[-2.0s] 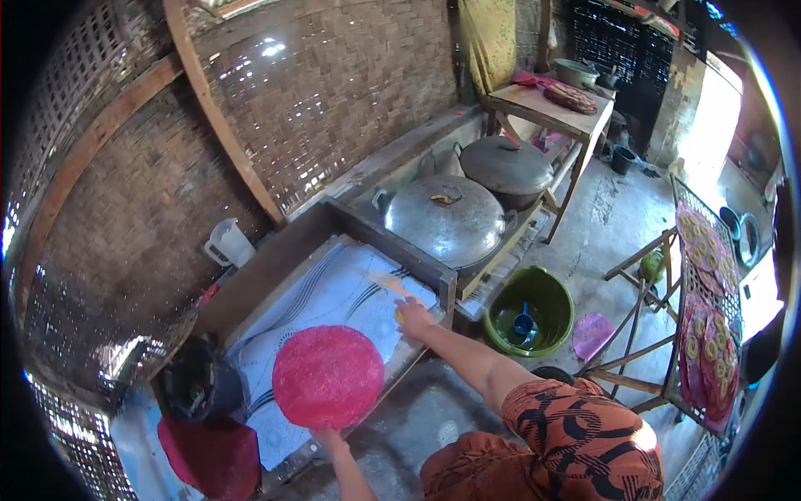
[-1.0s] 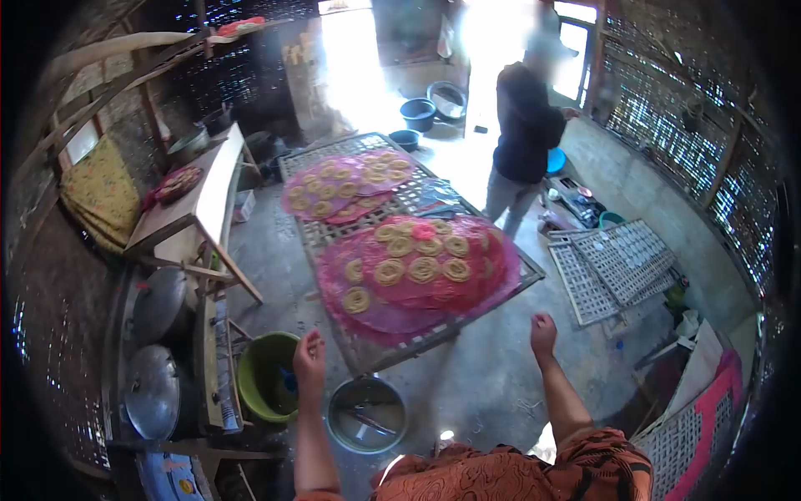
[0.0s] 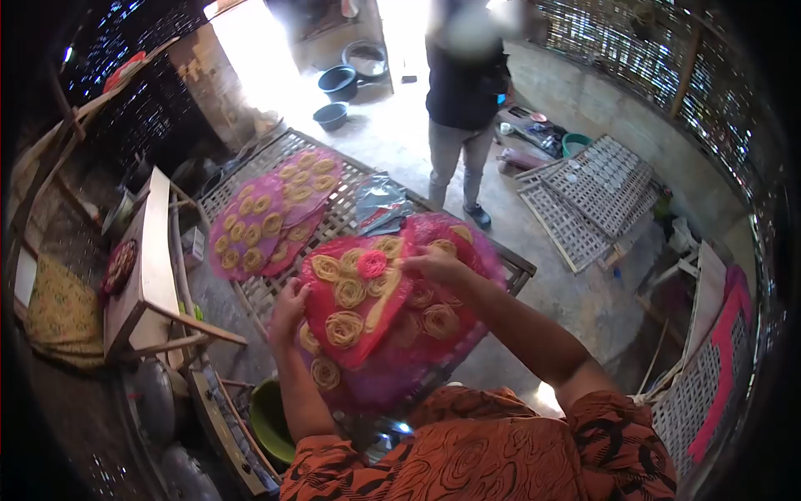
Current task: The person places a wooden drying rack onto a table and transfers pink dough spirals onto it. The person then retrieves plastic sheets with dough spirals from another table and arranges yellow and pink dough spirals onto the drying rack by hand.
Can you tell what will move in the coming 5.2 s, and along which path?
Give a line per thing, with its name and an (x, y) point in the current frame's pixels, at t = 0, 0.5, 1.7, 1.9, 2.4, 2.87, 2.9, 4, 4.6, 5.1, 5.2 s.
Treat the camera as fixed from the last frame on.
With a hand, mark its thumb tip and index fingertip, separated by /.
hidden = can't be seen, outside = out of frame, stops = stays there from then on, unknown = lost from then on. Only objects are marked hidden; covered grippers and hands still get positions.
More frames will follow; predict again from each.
pink plastic mesh sheet: (354, 296) (521, 280) (691, 381) stops
pink mesh sheet with yellow spirals: (357, 301) (524, 286) hidden hidden hidden hidden hidden (677, 410) stops
pink dough spiral: (372, 264) (552, 261) (700, 404) (695, 406) (712, 343) (714, 334) stops
yellow dough spiral: hidden hidden hidden hidden hidden hidden hidden (746, 345) (746, 353) (735, 366) (733, 370)
yellow dough spiral: hidden hidden (700, 380) (700, 380) (700, 380) (700, 380) (700, 380) (744, 344) (746, 356) (737, 365) (734, 364)
yellow dough spiral: hidden hidden (702, 396) (702, 396) (702, 396) (702, 396) (702, 396) (746, 355) (746, 371) (741, 373) (739, 373)
left hand: (307, 287)/(306, 287) (462, 225)/(470, 216) (701, 342)/(701, 345) (703, 316)/(702, 319) (716, 307)/(715, 309) (716, 360)/(717, 364) (714, 363)/(715, 368) (742, 342)/(741, 348) (753, 365)/(749, 373) (743, 372)/(742, 377) (741, 372)/(740, 376)
right hand: (402, 263)/(401, 260) (616, 304)/(608, 285) (696, 414)/(692, 417) (693, 412)/(689, 418) (719, 346)/(720, 347) (703, 403)/(701, 404) (702, 402)/(701, 403) (756, 352)/(756, 359) (748, 384)/(746, 374) (739, 369)/(737, 370) (735, 374)/(733, 374)

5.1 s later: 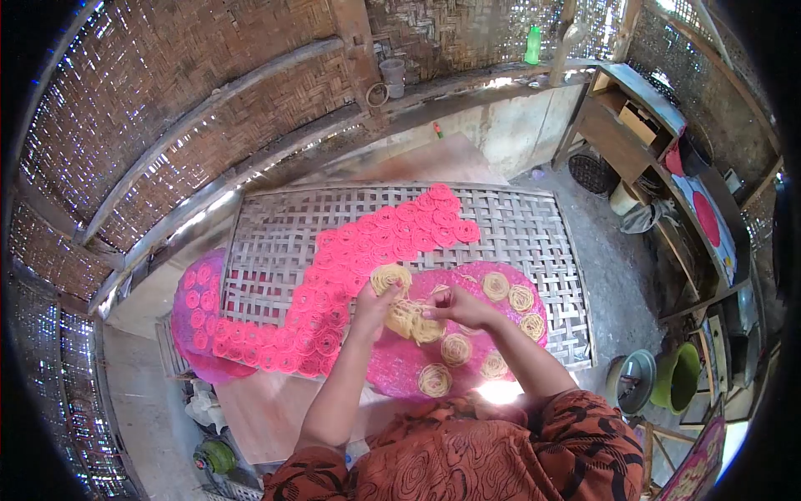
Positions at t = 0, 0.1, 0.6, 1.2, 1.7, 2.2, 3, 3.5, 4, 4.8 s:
yellow dough spiral: (423, 326) (425, 321) (480, 212) (467, 212) stops
yellow dough spiral: (400, 316) (397, 319) (363, 322) (432, 271) (466, 194) stops
yellow dough spiral: (390, 281) (386, 284) (344, 301) (380, 266) (342, 297) (484, 201) (487, 194) stops
yellow dough spiral: hidden hidden (443, 298) (443, 298) (443, 298) (443, 298) (452, 299) (486, 212) stops
yellow dough spiral: hidden hidden (420, 312) (420, 312) (420, 312) (420, 312) (423, 317) (399, 300) (491, 227) (489, 228)
yellow dough spiral: (494, 286) (494, 286) (494, 286) (494, 286) (494, 286) (494, 286) (494, 286) (494, 286) (494, 286) (535, 269)
yellow dough spiral: hidden hidden (432, 325) (432, 325) (432, 325) (432, 325) (432, 325) (432, 325) (432, 325) (406, 342)
left hand: (400, 285)/(399, 276) (392, 284)/(390, 276) (345, 299)/(346, 293) (372, 267)/(374, 262) (345, 294)/(338, 286) (405, 294)/(397, 279) (419, 309)/(416, 299) (400, 297)/(398, 289) (425, 313)/(419, 296) (408, 339)/(403, 337)
right hand: (427, 315)/(426, 316) (435, 314)/(433, 315) (482, 203)/(480, 203) (438, 266)/(435, 267) (467, 193)/(469, 191) (484, 197)/(482, 193) (457, 284)/(454, 276) (491, 215)/(492, 211) (494, 222)/(493, 215) (536, 250)/(535, 249)

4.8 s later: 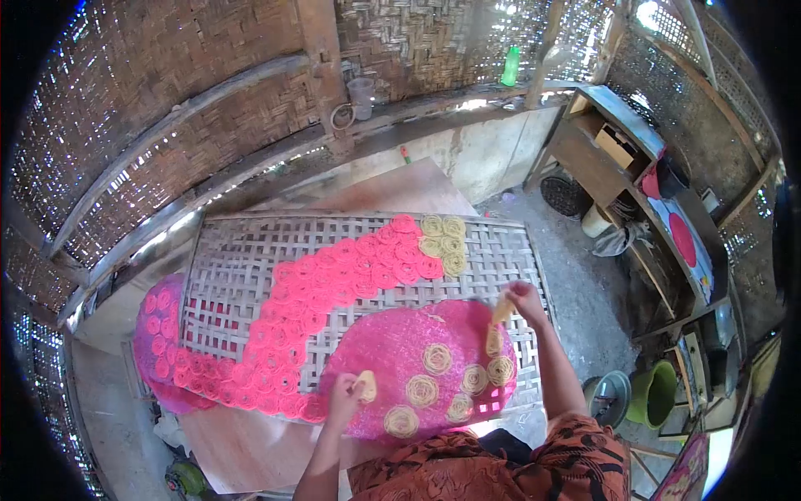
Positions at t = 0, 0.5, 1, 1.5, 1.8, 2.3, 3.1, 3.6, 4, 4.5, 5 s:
pink plastic mesh sheet: (396, 374) (396, 374) (396, 374) (396, 374) (396, 374) (396, 374) (396, 374) (396, 374) (396, 374) (396, 374) (429, 352)
yellow dough spiral: (503, 308) (472, 230) stops
yellow dough spiral: (365, 386) (376, 381) (489, 281) (472, 246) stops
yellow dough spiral: (494, 339) (494, 339) (494, 339) (494, 339) (502, 331) (475, 265) stops
yellow dough spiral: hidden hidden hidden hidden hidden (441, 345) (491, 231) stops
yellow dough spiral: (437, 358) (437, 358) (437, 358) (437, 358) (437, 358) (437, 358) (437, 358) (450, 362) (500, 245) (493, 248) (493, 248)
yellow dough spiral: (400, 422) (400, 422) (400, 422) (400, 422) (400, 422) (400, 422) (400, 422) (415, 408) (419, 383) (483, 305) (493, 271)
left hand: (367, 384)/(362, 381) (370, 378)/(366, 375) (410, 372)/(405, 357) (435, 357)/(424, 344) (440, 358)/(435, 350) (452, 337)/(449, 333) (401, 374)/(393, 362) (427, 401)/(420, 397) (435, 362)/(430, 356) (466, 307)/(460, 297) (384, 339)/(368, 326)
right hand: (504, 291)/(503, 289) (472, 232)/(474, 230) (485, 274)/(484, 275) (483, 296)/(476, 285) (512, 323)/(508, 316) (479, 267)/(481, 263) (497, 238)/(499, 230) (458, 347)/(453, 340) (506, 238)/(502, 237) (497, 282)/(493, 278) (513, 278)/(511, 264)

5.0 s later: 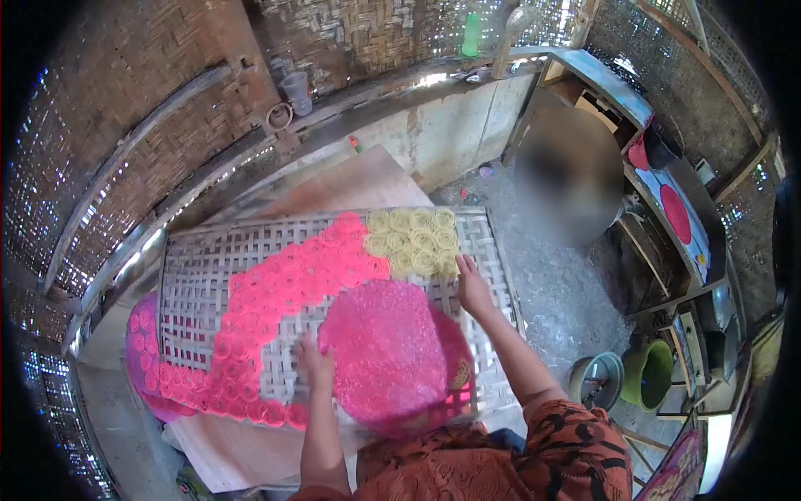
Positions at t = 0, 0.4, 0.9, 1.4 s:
pink plastic mesh sheet: (386, 353) (309, 349) (227, 402) (237, 389)
yellow dough spiral: (459, 373) (459, 373) (449, 379) (513, 285)
left hand: (328, 348)/(310, 336) (253, 351)/(244, 347) (288, 404)/(276, 387) (428, 398)/(427, 390)
right hand: (462, 279)/(459, 263) (460, 339)/(456, 333) (450, 376)/(448, 368) (509, 281)/(510, 278)

